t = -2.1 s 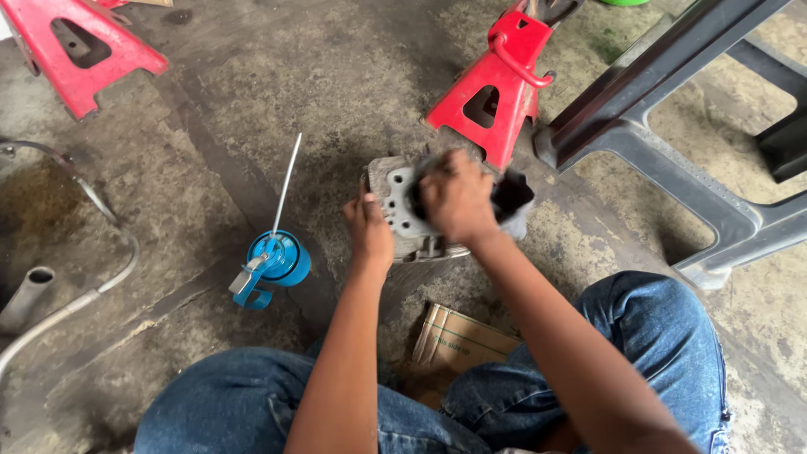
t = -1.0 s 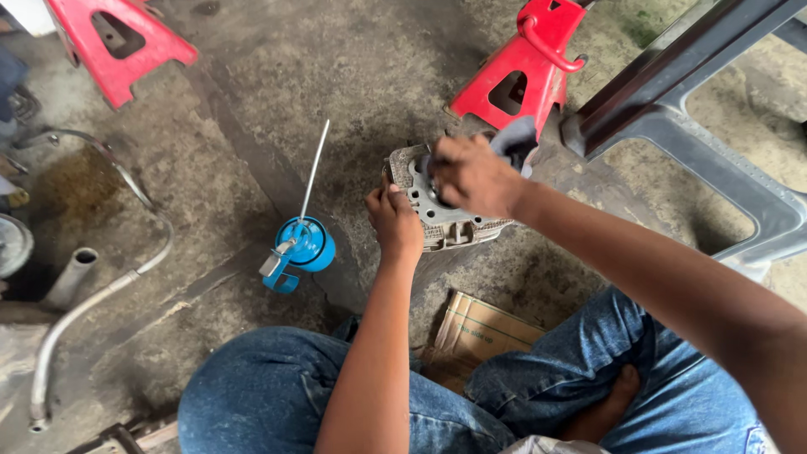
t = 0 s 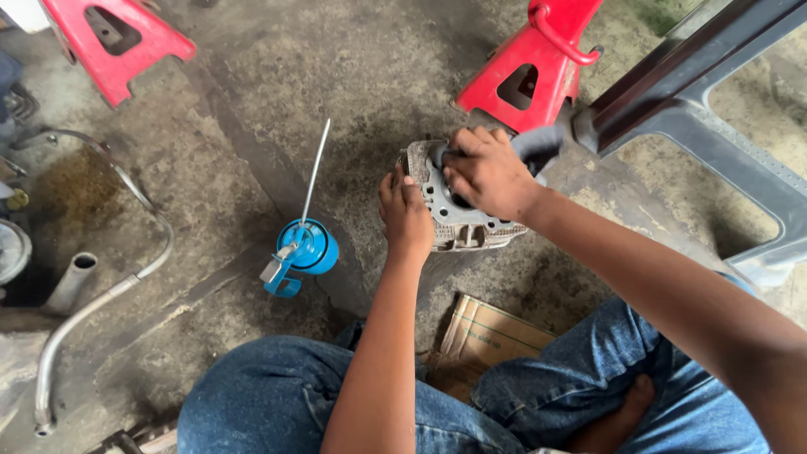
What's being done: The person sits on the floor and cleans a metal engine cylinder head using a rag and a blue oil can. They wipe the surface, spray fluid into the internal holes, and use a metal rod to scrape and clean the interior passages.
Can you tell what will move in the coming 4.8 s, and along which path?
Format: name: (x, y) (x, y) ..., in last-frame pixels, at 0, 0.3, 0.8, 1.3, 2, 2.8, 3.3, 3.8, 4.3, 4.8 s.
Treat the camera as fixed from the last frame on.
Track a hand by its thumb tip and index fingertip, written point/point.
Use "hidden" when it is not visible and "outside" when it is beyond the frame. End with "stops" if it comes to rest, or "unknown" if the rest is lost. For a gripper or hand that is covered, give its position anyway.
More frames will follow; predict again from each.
dark grey rag: (535, 149) (536, 167) (551, 169) (534, 169) (489, 146) (545, 179) (541, 205) (533, 197) (528, 194) (538, 197)
left hand: (407, 179)/(399, 166) (407, 177)/(398, 161) (412, 176)/(404, 160) (410, 175)/(403, 157) (417, 168)/(403, 152) (414, 170)/(406, 151) (418, 170)/(410, 153) (418, 172)/(405, 155) (422, 173)/(405, 154) (425, 172)/(405, 152)
right hand: (448, 179)/(444, 166) (467, 222)/(466, 214) (472, 184)/(477, 179) (453, 189)/(452, 176) (487, 160)/(491, 157) (458, 194)/(453, 188) (449, 214)/(448, 202) (453, 219)/(453, 210) (459, 229)/(460, 224) (481, 231)/(486, 229)

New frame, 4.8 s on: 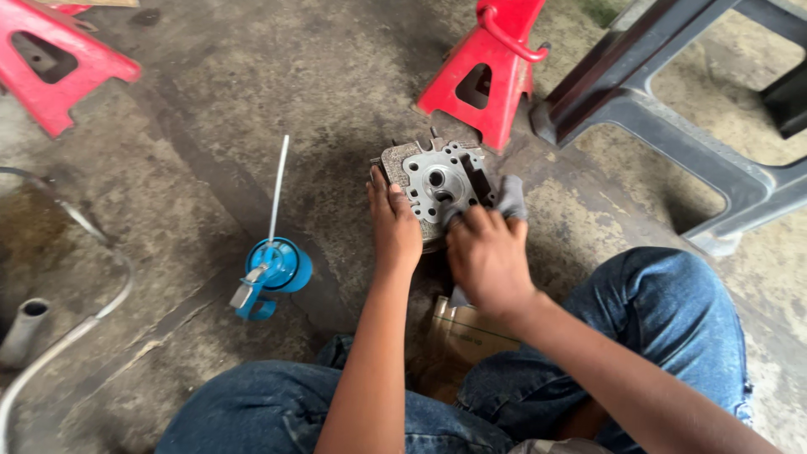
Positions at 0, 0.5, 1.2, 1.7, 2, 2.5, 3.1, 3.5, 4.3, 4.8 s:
dark grey rag: (508, 202) (456, 276) (494, 249) (512, 266) stops
blue oil can with long spout: (277, 267) (277, 267) (277, 267) (277, 267) (277, 267) (277, 267) (277, 267) (267, 273) (305, 286) (488, 275)
left hand: (395, 184)/(373, 164) (393, 189)/(368, 169) (381, 187)/(357, 168) (254, 285)/(203, 295) (237, 265)/(214, 283) (726, 304)/(729, 206) (267, 305)/(224, 296) (242, 294)/(197, 274) (255, 212)/(247, 226) (423, 209)/(415, 206)
right hand: (456, 239)/(461, 237) (468, 226)/(467, 223) (544, 197)/(543, 204) (544, 215)/(558, 204) (550, 202)/(573, 183) (542, 223)/(552, 199) (542, 202)/(545, 195) (548, 200)/(548, 194) (469, 271)/(459, 254) (487, 313)/(472, 224)

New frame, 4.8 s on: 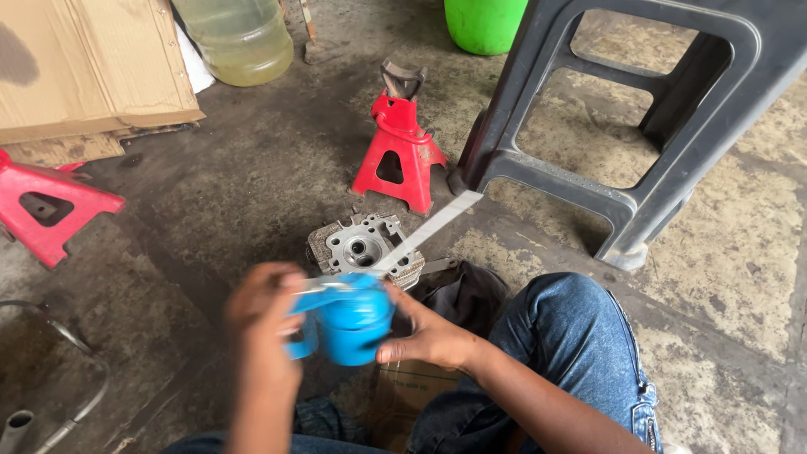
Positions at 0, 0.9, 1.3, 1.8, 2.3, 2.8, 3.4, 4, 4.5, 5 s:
blue oil can with long spout: (353, 319) (237, 317) (263, 274) (264, 279) (257, 287) (251, 289) (250, 289) (251, 290) (251, 285) (259, 286)
left hand: (295, 277)/(295, 275) (214, 281)/(208, 329) (248, 266)/(241, 306) (246, 268)/(239, 308) (246, 272)/(250, 297) (239, 273)/(241, 302) stops
right hand: (377, 353)/(371, 280) (389, 228)/(378, 224) (379, 238)/(366, 231) (381, 234)/(370, 229) (380, 234)/(368, 226) (381, 234)/(366, 224) (379, 234)/(365, 221) (380, 235)/(365, 220) (383, 234)/(367, 219) (388, 227)/(370, 216)

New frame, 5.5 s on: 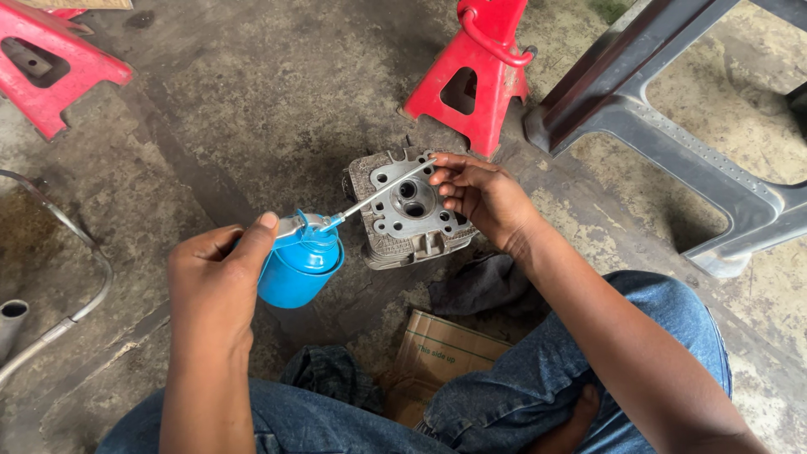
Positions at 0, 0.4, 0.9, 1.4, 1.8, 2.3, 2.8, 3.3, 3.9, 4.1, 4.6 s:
blue oil can with long spout: (300, 264) (295, 259) (302, 262) (306, 259) (304, 261) (304, 261) (303, 261) (306, 262) (302, 262) (302, 264) (291, 241)
left hand: (268, 216)/(259, 263) (265, 216)/(255, 267) (285, 213)/(273, 268) (285, 217)/(281, 262) (282, 214)/(265, 271) (281, 212)/(266, 268) (277, 214)/(265, 268) (273, 214)/(272, 260) (266, 211)/(262, 263) (252, 209)/(264, 250) (174, 198)/(196, 250)
right hand: (457, 179)/(433, 160) (449, 175)/(429, 155) (446, 190)/(422, 167) (449, 189)/(423, 168) (456, 181)/(432, 169) (459, 181)/(432, 168) (460, 180)/(436, 169) (459, 179)/(438, 168) (462, 177)/(440, 154) (459, 173)/(441, 148) (468, 181)/(476, 163)

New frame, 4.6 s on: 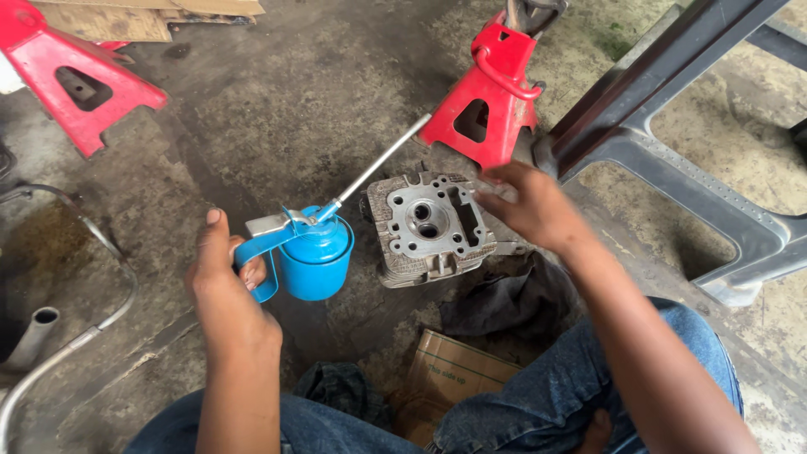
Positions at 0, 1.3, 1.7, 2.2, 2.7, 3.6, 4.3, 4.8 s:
blue oil can with long spout: (315, 255) (425, 262) (435, 300) (437, 293) (450, 303) (418, 285) (425, 237) (443, 210)
left hand: (211, 213)/(228, 262) (380, 213)/(382, 211) (380, 235)/(382, 229) (391, 226)/(391, 217) (411, 266)/(408, 237) (362, 234)/(358, 236) (502, 271)/(484, 215) (431, 253)/(392, 212)
right hand: (482, 200)/(490, 183) (429, 316)/(414, 217) (438, 357)/(424, 237) (442, 346)/(413, 244) (452, 358)/(436, 238) (423, 326)/(415, 229) (480, 215)/(479, 220) (519, 185)/(502, 193)

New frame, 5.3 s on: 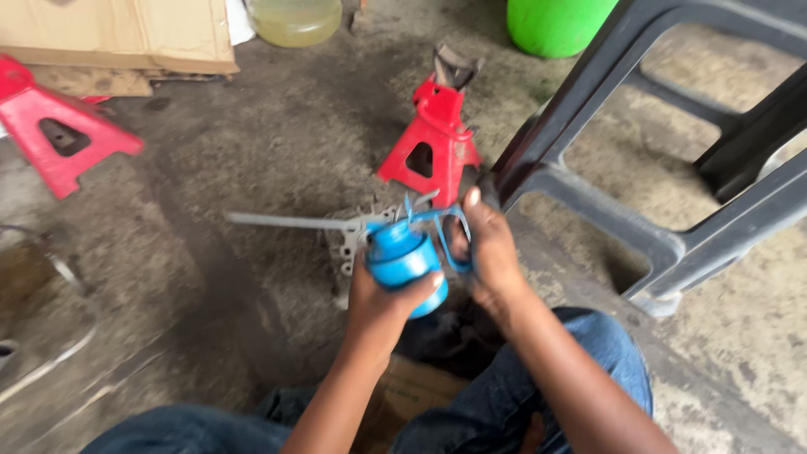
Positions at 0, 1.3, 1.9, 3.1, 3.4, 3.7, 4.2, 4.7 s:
dark grey rag: (456, 330) (456, 330) (456, 330) (481, 330) (456, 304) (437, 271) (434, 305) (423, 344)
blue oil can with long spout: (405, 265) (402, 259) (425, 237) (501, 213) (483, 220) (458, 233) (427, 248) (418, 296)
left hand: (440, 276)/(408, 235) (431, 279)/(401, 220) (453, 260)/(415, 207) (456, 354)/(463, 347) (417, 256)/(415, 264) (425, 262)/(420, 240) (448, 278)/(421, 224) (420, 309)/(417, 259)
right hand: (476, 191)/(463, 235) (463, 193)/(458, 221) (487, 185)/(472, 187) (584, 176)/(558, 182) (556, 175)/(536, 195) (510, 183)/(492, 202) (475, 200)/(466, 223) (457, 236)/(452, 258)

